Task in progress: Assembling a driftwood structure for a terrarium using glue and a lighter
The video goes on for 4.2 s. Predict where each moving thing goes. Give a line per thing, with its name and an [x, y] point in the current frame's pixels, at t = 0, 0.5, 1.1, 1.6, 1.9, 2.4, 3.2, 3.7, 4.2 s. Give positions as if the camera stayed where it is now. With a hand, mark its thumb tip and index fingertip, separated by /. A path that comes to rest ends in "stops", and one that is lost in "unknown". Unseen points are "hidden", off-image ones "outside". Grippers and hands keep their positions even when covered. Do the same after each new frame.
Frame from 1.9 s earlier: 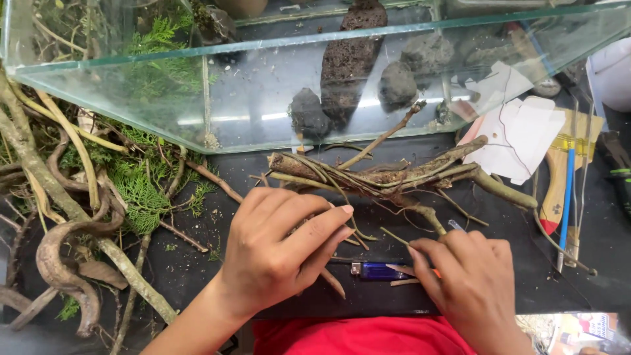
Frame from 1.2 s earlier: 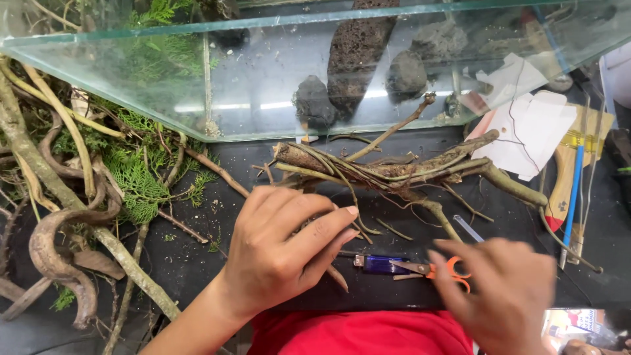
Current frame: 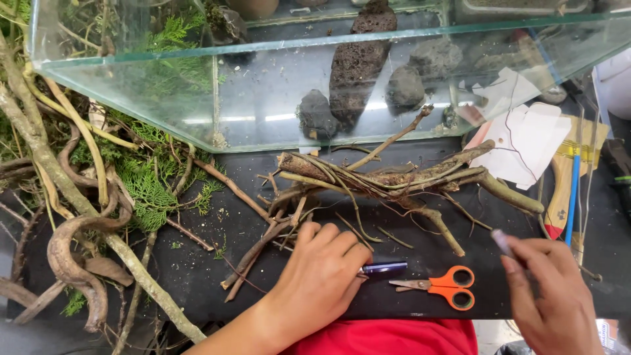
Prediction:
blue lighter: [381, 268] [387, 279] [330, 210] [357, 224] [366, 229] [368, 230] [370, 230] [371, 231] [366, 230]
translucent glue stick: [508, 247] [425, 289] [442, 247] [396, 242] [394, 242] [395, 243] [398, 245] [399, 244] [397, 239]
left hand: [361, 272]/[360, 265] [369, 280]/[374, 284] [340, 223]/[361, 214] [345, 217]/[359, 246] [352, 215]/[368, 250] [353, 214]/[371, 247] [356, 215]/[373, 248] [356, 215]/[374, 249] [353, 220]/[372, 250]
right hand: [507, 265]/[507, 235] [400, 291]/[402, 256] [447, 251]/[427, 207] [424, 234]/[424, 222] [419, 234]/[416, 219] [412, 240]/[409, 223] [420, 237]/[406, 227] [422, 233]/[407, 233] [414, 234]/[403, 223]

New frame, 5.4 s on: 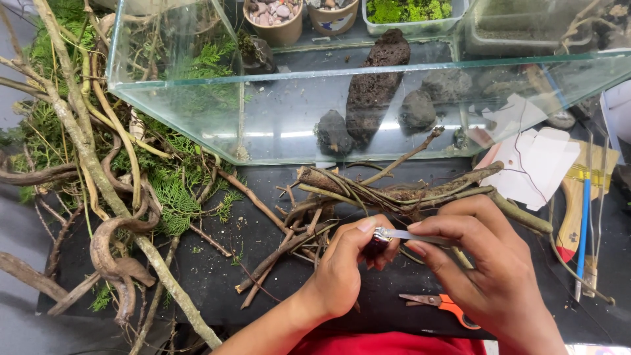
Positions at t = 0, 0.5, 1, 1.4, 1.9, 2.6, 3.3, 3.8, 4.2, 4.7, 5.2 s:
blue lighter: [380, 239] [380, 238] [382, 240] [383, 241] [383, 242] [402, 279] [388, 275] stops
translucent glue stick: [410, 236] [411, 238] [412, 241] [410, 239] [409, 237] [459, 242] [467, 247] [449, 234] [452, 225] [437, 217] [422, 229]
short thin green twig: [410, 256] [410, 256] [410, 256] [410, 256] [410, 256] [410, 256] [417, 248] [419, 239] [393, 230] [381, 244] [387, 235]
left hand: [371, 225]/[388, 256] [371, 226]/[386, 258] [372, 226]/[387, 260] [373, 225]/[388, 261] [373, 226]/[387, 260] [394, 281]/[387, 276] [390, 246]/[388, 251] [380, 238]/[381, 236] [399, 245]/[398, 224] [383, 243]/[381, 221] [387, 243]/[377, 217]
right hand: [416, 242]/[417, 225] [414, 244]/[416, 228] [419, 246]/[413, 233] [423, 242]/[411, 235] [423, 241]/[413, 232] [477, 252]/[463, 237] [482, 256]/[468, 242] [431, 245]/[433, 239] [422, 235]/[420, 229] [452, 232]/[445, 215] [429, 236]/[421, 220]

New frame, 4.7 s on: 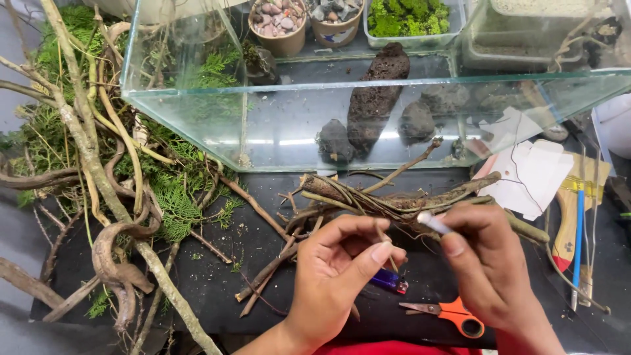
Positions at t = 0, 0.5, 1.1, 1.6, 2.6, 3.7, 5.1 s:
translucent glue stick: [437, 224] [422, 235] [420, 226] [421, 225] [541, 216] [397, 260] [381, 263]
short thin green twig: [387, 248] [392, 240] [397, 243] [399, 244] [385, 237] [367, 227] [375, 224]
left hand: [385, 249]/[383, 228] [388, 249]/[378, 224] [393, 252]/[380, 233] [396, 255]/[386, 237] [376, 254]/[362, 237] [361, 245]/[331, 241] [376, 240]/[343, 239]
right hand: [451, 239]/[445, 222] [430, 243]/[422, 226] [428, 228]/[436, 217] [435, 229]/[443, 225] [537, 222]/[560, 224] [408, 283]/[402, 260] [410, 265]/[418, 250]

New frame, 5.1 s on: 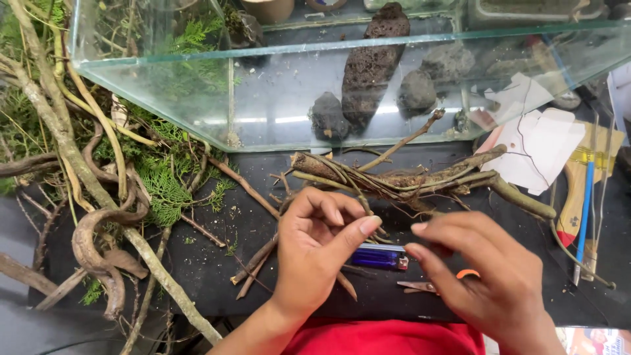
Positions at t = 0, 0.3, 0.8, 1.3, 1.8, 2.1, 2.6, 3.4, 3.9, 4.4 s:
short thin green twig: [367, 210] [390, 215] [437, 178] [418, 193] [399, 195] [388, 193] [381, 191] [391, 196] [387, 194] [385, 194]
driftwood structure wrapped with vines: [402, 183] [402, 183] [402, 183] [402, 184] [403, 194] stops
left hand: [371, 223]/[336, 223] [386, 220]/[348, 223] [347, 206]/[332, 201] [362, 195]/[354, 163] [364, 204]/[359, 175] [365, 202]/[361, 174] [359, 194]/[366, 179] stops
right hand: [409, 249]/[417, 233] [394, 240]/[411, 224] [456, 204]/[462, 193] [443, 207]/[436, 189] [426, 219]/[420, 198] [413, 216]/[410, 198] [411, 212]/[398, 191] [417, 218]/[420, 199] [407, 206]/[408, 193] [415, 211]/[404, 192]

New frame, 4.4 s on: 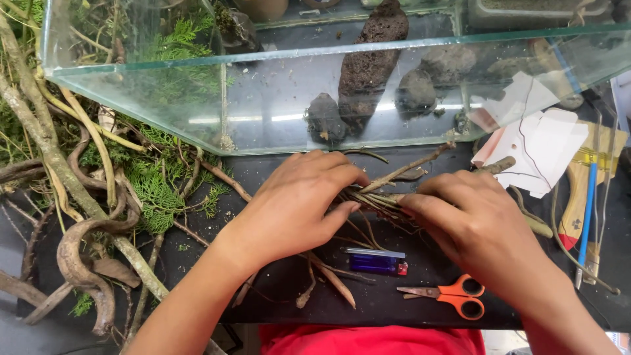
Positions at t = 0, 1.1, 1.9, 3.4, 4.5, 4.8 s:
left hand: [355, 204]/[362, 187] [355, 206]/[361, 189] [354, 207]/[359, 191] [356, 210]/[366, 188] [371, 210]/[392, 207] [372, 214]/[391, 208]
right hand: [413, 218]/[402, 199] [420, 216]/[402, 201] [427, 218]/[402, 200] [436, 216]/[405, 202] [440, 211]/[404, 202] [430, 221]/[411, 200]

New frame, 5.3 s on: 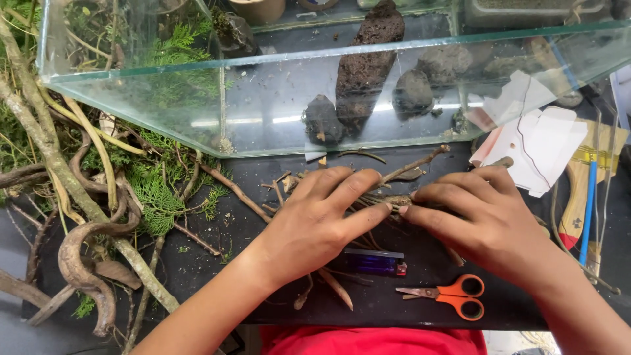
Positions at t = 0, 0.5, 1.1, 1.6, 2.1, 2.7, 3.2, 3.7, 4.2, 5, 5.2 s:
left hand: [366, 217]/[384, 207] [366, 215]/[385, 206] [367, 214]/[386, 204] [372, 218]/[375, 193] [364, 217]/[358, 191] [364, 211]/[363, 202] [366, 212]/[384, 204] [363, 208]/[386, 194] [360, 208]/[386, 198] stops
right hand: [428, 221]/[408, 208] [418, 220]/[416, 196] [416, 231]/[419, 194] [405, 215]/[404, 201] [417, 218]/[401, 203] [405, 222]/[402, 201] [426, 223]/[405, 202] [427, 208]/[403, 191] [424, 205]/[402, 194] [407, 223]/[407, 200] [416, 216]/[404, 201]

